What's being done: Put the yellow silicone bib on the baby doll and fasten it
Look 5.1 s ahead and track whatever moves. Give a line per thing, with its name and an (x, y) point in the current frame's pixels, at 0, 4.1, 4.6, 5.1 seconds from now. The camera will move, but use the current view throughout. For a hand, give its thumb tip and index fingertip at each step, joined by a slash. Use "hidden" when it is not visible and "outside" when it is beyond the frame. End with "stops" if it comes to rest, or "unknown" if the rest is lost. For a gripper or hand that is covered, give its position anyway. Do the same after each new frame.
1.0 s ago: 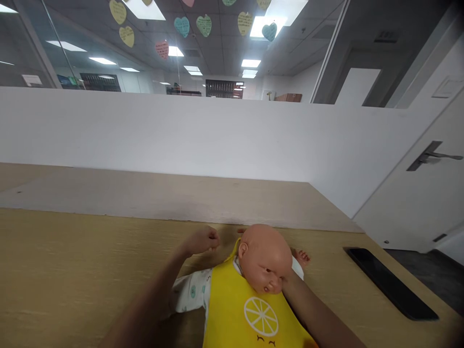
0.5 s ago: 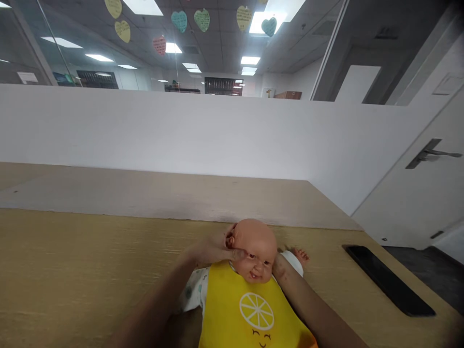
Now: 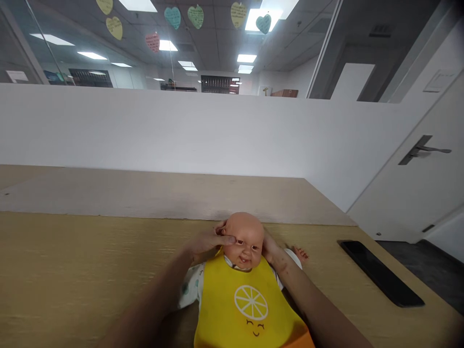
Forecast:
baby doll in white pajamas: (242, 292) outside hidden hidden
yellow silicone bib: (248, 309) outside outside hidden
left hand: (237, 241)/(241, 224) outside/(219, 287) unknown
right hand: (247, 225)/(240, 227) (289, 341)/(274, 282) unknown

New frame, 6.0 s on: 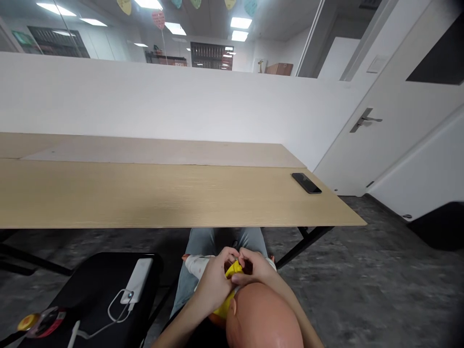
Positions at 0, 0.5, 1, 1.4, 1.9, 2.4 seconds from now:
left hand: (237, 279)/(242, 261) (237, 270)/(232, 274) (231, 270)/(234, 274) (229, 273)/(235, 272) (227, 275)/(232, 273) (224, 278)/(235, 270)
right hand: (233, 281)/(244, 268) (234, 259)/(239, 266) (233, 260)/(237, 267) (236, 253)/(240, 261) (236, 254)/(238, 261) (240, 248)/(241, 258)

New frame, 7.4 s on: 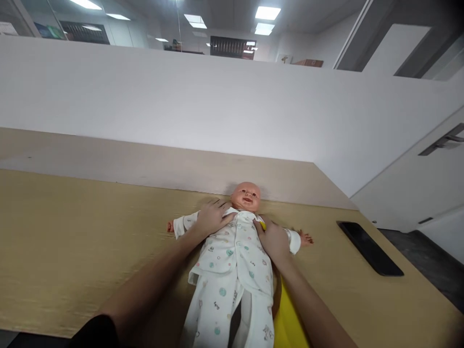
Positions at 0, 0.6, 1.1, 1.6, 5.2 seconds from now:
baby doll in white pajamas: (236, 256) (235, 253) (237, 247) stops
yellow silicone bib: (287, 314) (286, 324) (286, 329) outside outside
left hand: (233, 213)/(229, 209) (183, 225)/(187, 215) (188, 221)/(193, 213) (184, 268)/(187, 247) outside
right hand: (256, 220)/(259, 220) (256, 220)/(259, 219) (260, 222)/(263, 217) (323, 328)/(302, 302) outside

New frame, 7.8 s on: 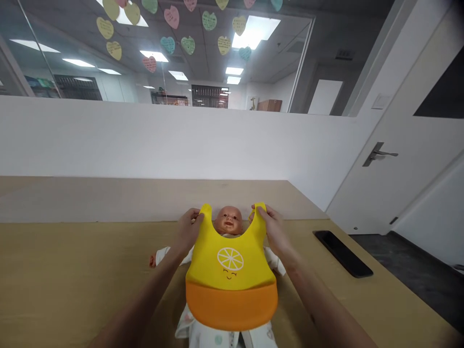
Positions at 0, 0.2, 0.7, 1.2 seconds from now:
baby doll in white pajamas: (229, 276) (229, 276) (229, 276) (229, 263)
left hand: (203, 214)/(204, 217) (203, 217)/(206, 217) (211, 219)/(212, 225) (228, 212)/(225, 213)
right hand: (257, 208)/(253, 209) (250, 216)/(249, 212) (245, 221)/(241, 216) (242, 219)/(236, 218)

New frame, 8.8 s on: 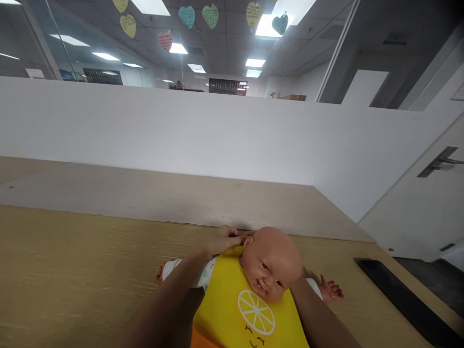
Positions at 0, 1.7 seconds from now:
left hand: (245, 242)/(239, 244) (231, 242)/(225, 244)

